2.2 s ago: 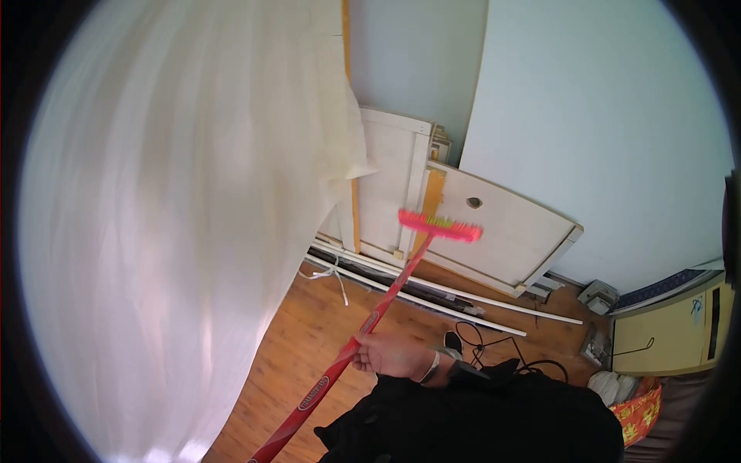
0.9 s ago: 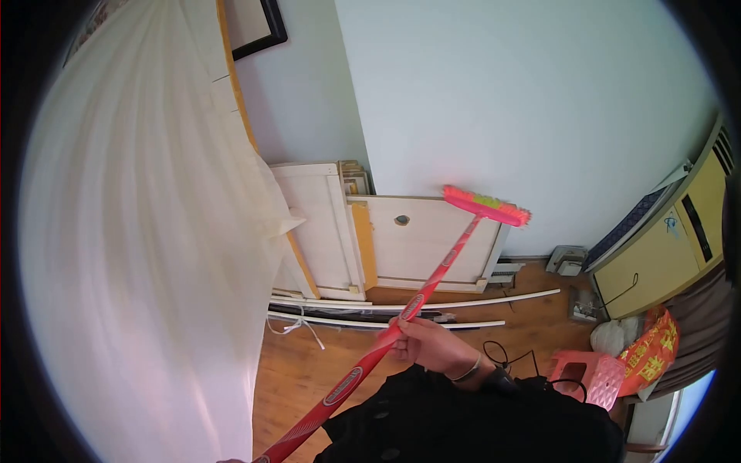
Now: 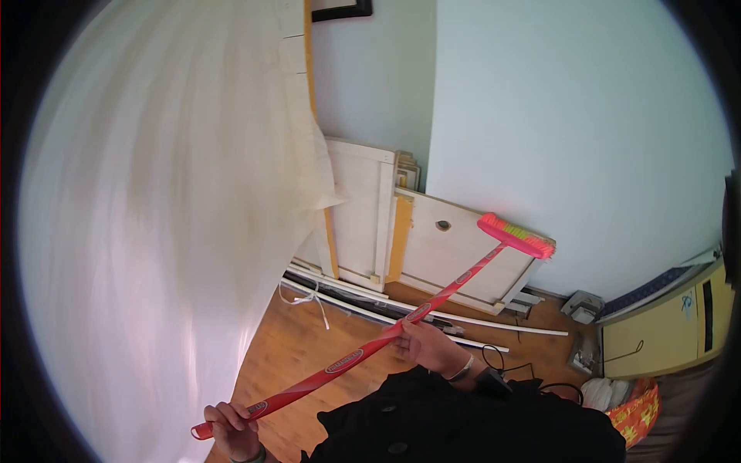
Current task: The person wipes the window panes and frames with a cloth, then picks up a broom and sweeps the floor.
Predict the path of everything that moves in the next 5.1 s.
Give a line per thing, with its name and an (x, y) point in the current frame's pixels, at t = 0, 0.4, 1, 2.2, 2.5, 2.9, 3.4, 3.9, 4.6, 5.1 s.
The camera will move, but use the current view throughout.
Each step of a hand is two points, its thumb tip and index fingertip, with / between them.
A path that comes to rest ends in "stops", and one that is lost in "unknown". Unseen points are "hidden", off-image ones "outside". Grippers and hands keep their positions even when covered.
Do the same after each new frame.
red-handled broom with pink head: (412, 318) (349, 306) (435, 318) (398, 325) (434, 321) (477, 315) (485, 325) (364, 330) (371, 346) (375, 339)
left hand: (215, 424)/(226, 426) outside/(217, 462) (233, 452)/(245, 445) outside unknown
right hand: (407, 321)/(392, 327) (346, 313)/(334, 322) (415, 328)/(405, 336) (388, 333)/(375, 344) unknown

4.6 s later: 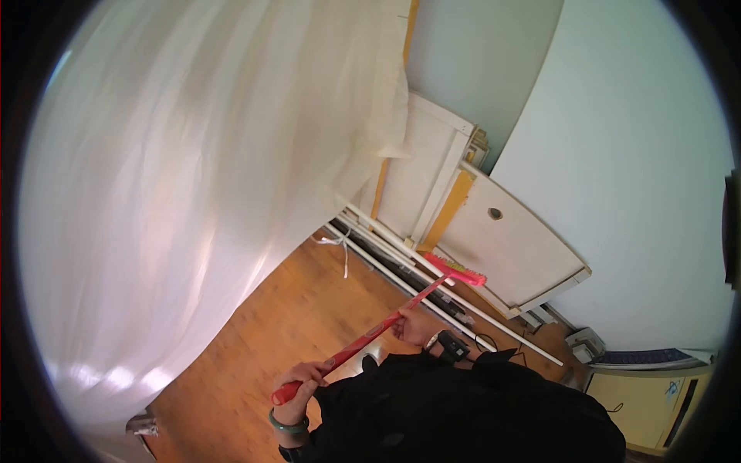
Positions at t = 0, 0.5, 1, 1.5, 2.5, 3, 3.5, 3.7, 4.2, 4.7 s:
red-handled broom with pink head: (402, 313) (413, 307) (458, 319) (484, 322) (484, 323) (483, 314) (498, 297) (497, 287) (467, 289) (464, 276)
left hand: (312, 382)/(311, 384) (346, 388)/(341, 391) outside/(296, 459) (323, 450)/(317, 436) (347, 437)/(332, 421) (418, 383)/(408, 377) (469, 329)/(463, 323) (463, 327)/(456, 321) (454, 336)/(453, 329) (457, 313)/(455, 308)
right hand: (399, 309)/(392, 315) (428, 289)/(419, 295) (460, 310)/(440, 316) (459, 325)/(444, 330) (460, 323)/(445, 328) (470, 308)/(460, 311) (483, 300)/(477, 301) (477, 292)/(471, 294) (449, 288)/(444, 292) (445, 272)/(443, 278)

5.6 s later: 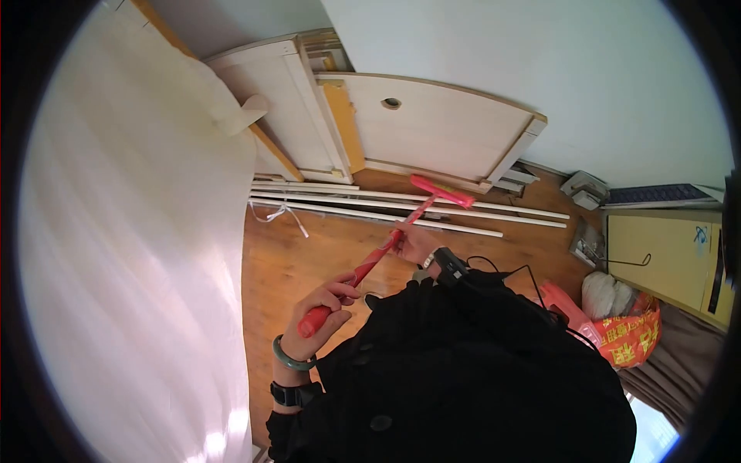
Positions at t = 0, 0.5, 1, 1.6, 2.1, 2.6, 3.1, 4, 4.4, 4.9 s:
red-handled broom with pink head: (398, 234) (343, 236) (365, 251) (345, 240) (419, 239) (413, 253) (392, 234) (467, 264) (456, 283) (445, 333)
left hand: (349, 315)/(341, 313) (330, 297)/(324, 298) (326, 312)/(319, 315) (330, 299)/(323, 300) (417, 303)/(407, 298) (377, 316)/(368, 314) (379, 306)/(369, 303) (430, 329)/(419, 322) (420, 371)/(408, 363) (410, 418)/(399, 416)
right hand: (397, 222)/(396, 228) (341, 226)/(341, 232) (370, 236)/(369, 240) (344, 230)/(344, 234) (418, 230)/(418, 233) (418, 241)/(416, 245) (384, 228)/(384, 233) (458, 258)/(454, 264) (442, 273)/(440, 278) (438, 309)/(436, 314)

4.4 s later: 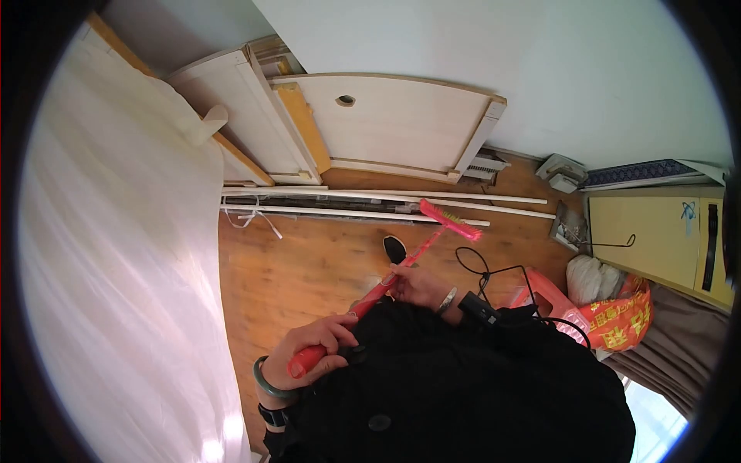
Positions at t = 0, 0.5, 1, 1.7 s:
red-handled broom with pink head: (396, 275) (393, 328) (405, 342) (477, 324)
left hand: (347, 365)/(332, 357) (354, 413)/(341, 411) (380, 417)/(372, 418) (465, 390)/(459, 392)
right hand: (393, 266)/(390, 272) (393, 303)/(392, 308) (404, 309)/(402, 315) (466, 296)/(464, 300)

